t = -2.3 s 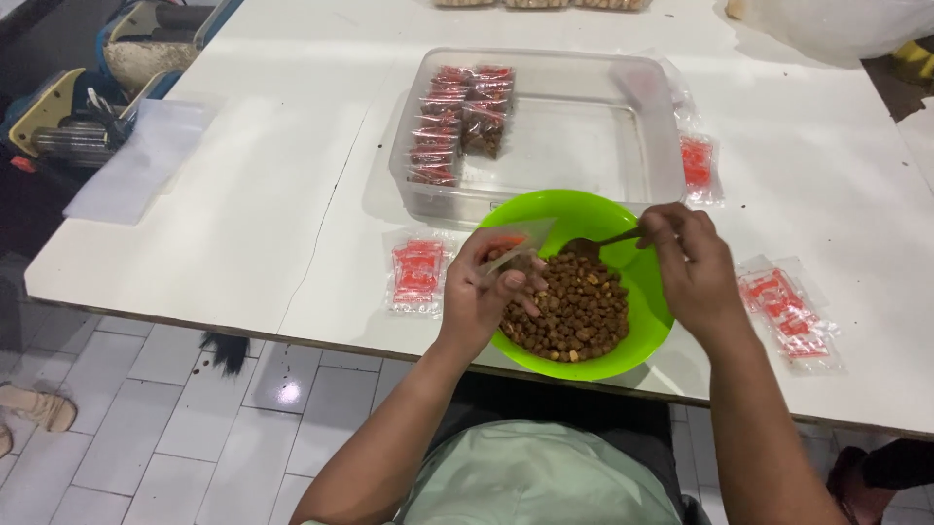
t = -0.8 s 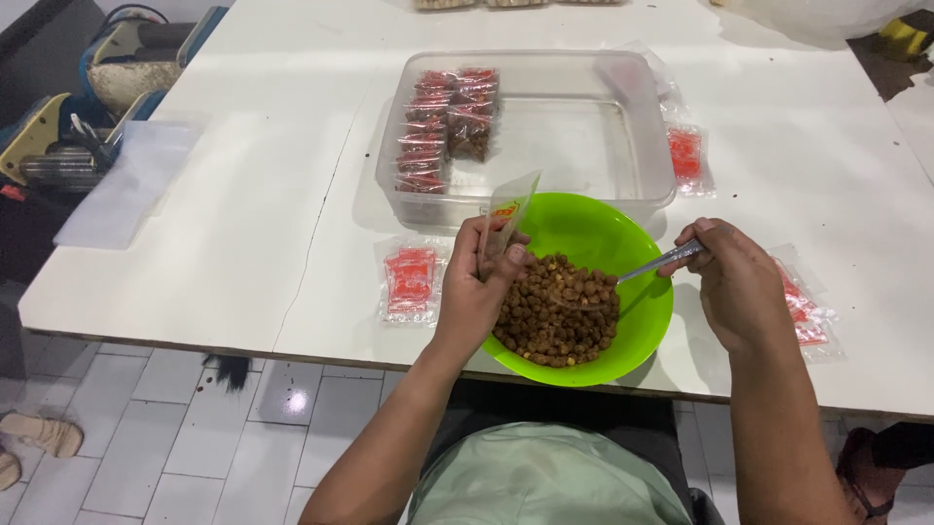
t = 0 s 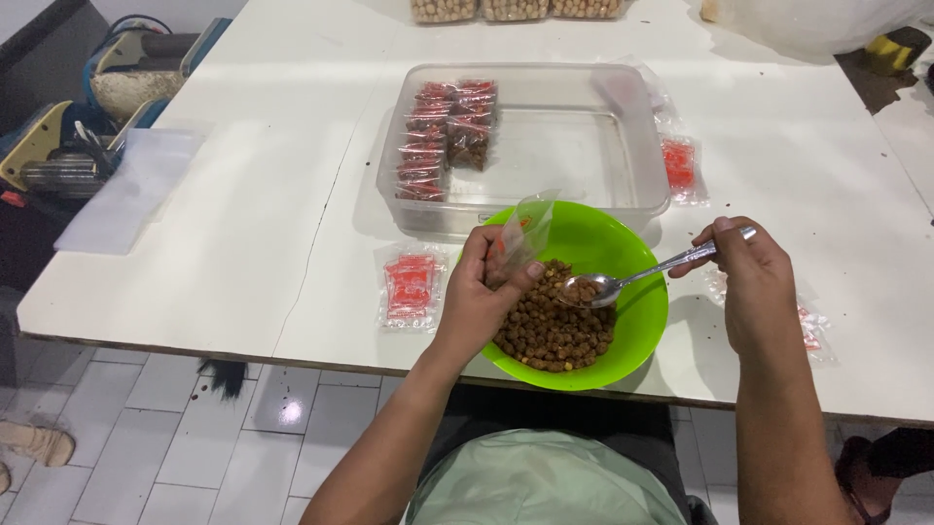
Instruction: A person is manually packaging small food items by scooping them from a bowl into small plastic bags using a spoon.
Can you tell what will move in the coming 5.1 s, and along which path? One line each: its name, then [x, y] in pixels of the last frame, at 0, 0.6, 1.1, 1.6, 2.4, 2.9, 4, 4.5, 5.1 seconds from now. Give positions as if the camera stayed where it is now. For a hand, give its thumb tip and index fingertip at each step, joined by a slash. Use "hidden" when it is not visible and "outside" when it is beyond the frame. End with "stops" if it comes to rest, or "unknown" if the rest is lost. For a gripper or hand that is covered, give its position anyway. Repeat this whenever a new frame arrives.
metal spoon: [654, 270] [724, 217] [626, 266] [710, 218] [620, 293] [594, 309] [595, 307] [644, 276] [646, 287]
small clear snack bag with red print: [520, 242] [538, 256] [543, 268] [533, 251] [514, 254] [478, 242] [467, 253] [485, 245] [493, 248]
left hand: [538, 268]/[520, 242] [553, 282]/[535, 254] [566, 286]/[551, 266] [532, 255]/[548, 247] [513, 243]/[536, 244] [497, 245]/[500, 224] [481, 249]/[486, 240] [515, 264]/[496, 232] [517, 264]/[504, 231]
right hand: [719, 221]/[696, 241] [887, 147]/[873, 165] [670, 250]/[654, 263] [883, 219]/[791, 242] [685, 254]/[678, 260] [635, 292]/[612, 286] [623, 284]/[617, 281] [693, 255]/[700, 254] [693, 260]/[697, 258]

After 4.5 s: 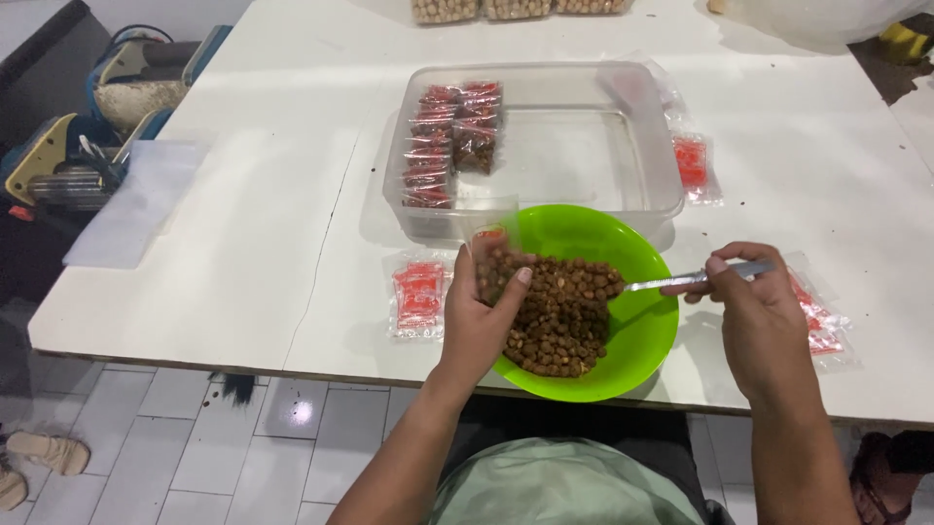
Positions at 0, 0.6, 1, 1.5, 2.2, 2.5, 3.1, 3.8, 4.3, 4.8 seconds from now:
metal spoon: [660, 283] [662, 294] [670, 293] [738, 206] [632, 262] [650, 275] [659, 244] [624, 286] [608, 313] [646, 291]
small clear snack bag with red print: [496, 255] [504, 259] [510, 257] [554, 275] [552, 277] [550, 287] [470, 242] [497, 250] [485, 247] [487, 251]
left hand: [527, 274]/[507, 242] [530, 274]/[515, 240] [535, 279]/[520, 241] [562, 300]/[545, 263] [566, 295]/[554, 269] [555, 282]/[552, 275] [479, 232]/[483, 229] [518, 260]/[523, 245] [509, 255]/[512, 242] [512, 260]/[513, 244]
right hand: [711, 260]/[718, 259] [711, 265]/[714, 262] [721, 264]/[719, 259] [856, 158]/[851, 142] [672, 266]/[662, 254] [694, 290]/[670, 284] [691, 223]/[683, 237] [631, 274]/[626, 283] [637, 286]/[638, 290] [691, 269]/[684, 271]

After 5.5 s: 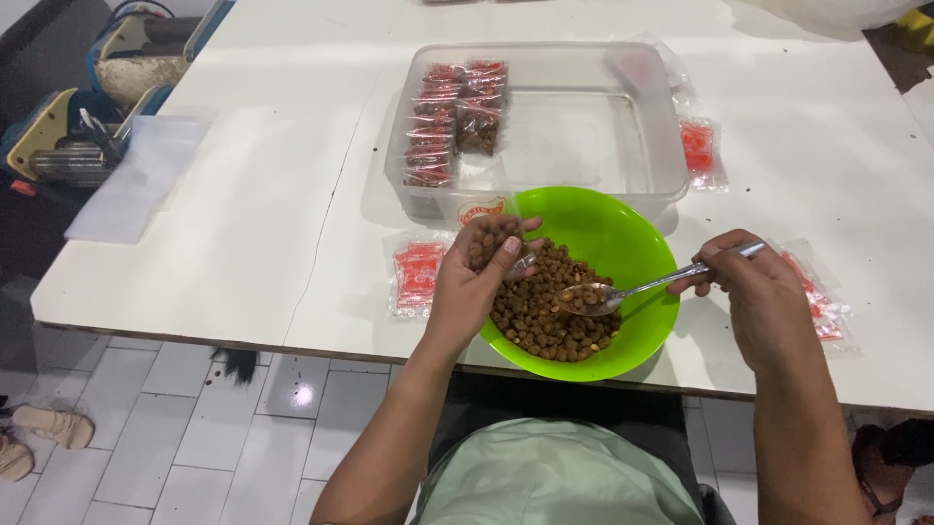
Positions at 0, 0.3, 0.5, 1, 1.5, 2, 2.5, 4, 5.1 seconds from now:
metal spoon: [657, 283] [671, 276] [678, 269] [744, 211] [730, 183] [692, 238] [629, 293] [690, 278] [690, 278]
small clear snack bag with red print: [492, 232] [494, 232] [494, 231] [529, 244] [549, 249] [510, 243] [536, 249] [617, 284] [593, 268]
left hand: [517, 241]/[519, 227] [519, 243]/[519, 227] [519, 245]/[521, 226] [542, 266]/[545, 241] [560, 285]/[560, 244] [533, 256]/[533, 230] [557, 274]/[571, 238] [591, 304]/[590, 289] [584, 271]/[579, 241]
right hand: [708, 254]/[702, 261] [726, 245]/[727, 253] [733, 245]/[737, 251] [828, 184]/[831, 196] [829, 143]/[836, 149] [755, 212]/[757, 221] [713, 263]/[735, 240] [611, 331]/[611, 293] [591, 310]/[603, 272]

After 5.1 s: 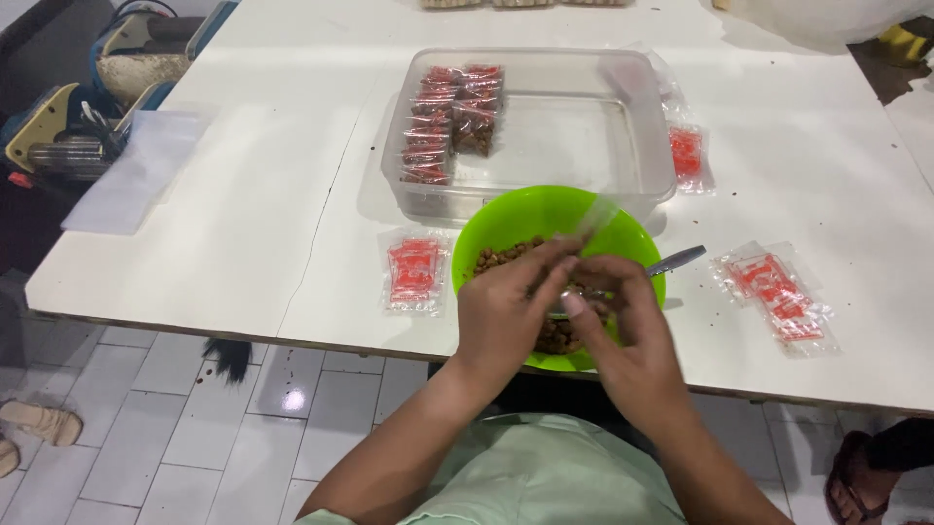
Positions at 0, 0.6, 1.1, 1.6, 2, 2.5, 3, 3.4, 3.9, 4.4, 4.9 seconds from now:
small clear snack bag with red print: [579, 258] [581, 262] [570, 267] [558, 266] [563, 267] [569, 280] [559, 271] [535, 237] [488, 100] [478, 134] [473, 133]
left hand: [570, 261]/[566, 233] [575, 287]/[557, 236] [562, 273]/[563, 252] [536, 243]/[551, 256] [534, 248]/[545, 226] [575, 299]/[563, 256] [552, 286]/[532, 218] [522, 250]/[485, 194] [409, 240]/[397, 218] [404, 249]/[404, 226] [400, 250]/[402, 228]
right hand: [577, 299]/[589, 263] [624, 259]/[610, 246] [594, 266]/[583, 252] [605, 258]/[580, 264] [613, 259]/[590, 269] [630, 262]/[609, 271] [570, 292]/[571, 251] [549, 271]/[548, 235] [499, 114]/[508, 94] [485, 148]/[494, 125] [483, 155]/[498, 103]

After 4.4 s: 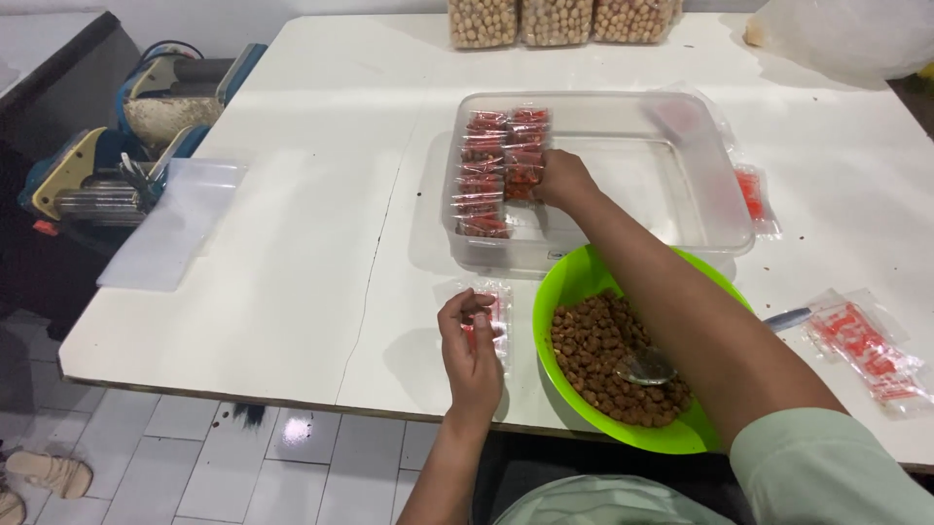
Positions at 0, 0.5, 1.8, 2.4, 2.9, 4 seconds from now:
small clear snack bag with red print: [525, 182] [524, 183] [548, 194] stops
left hand: [478, 319]/[474, 293] [475, 321]/[473, 296] [648, 296]/[622, 226] [706, 349]/[702, 255] [634, 324]/[645, 289] [755, 410]/[729, 318]
right hand: [534, 196]/[541, 172] [535, 206]/[550, 153] outside/[817, 216] [869, 323]/[733, 298] [877, 345]/[739, 320] [882, 324]/[763, 296]

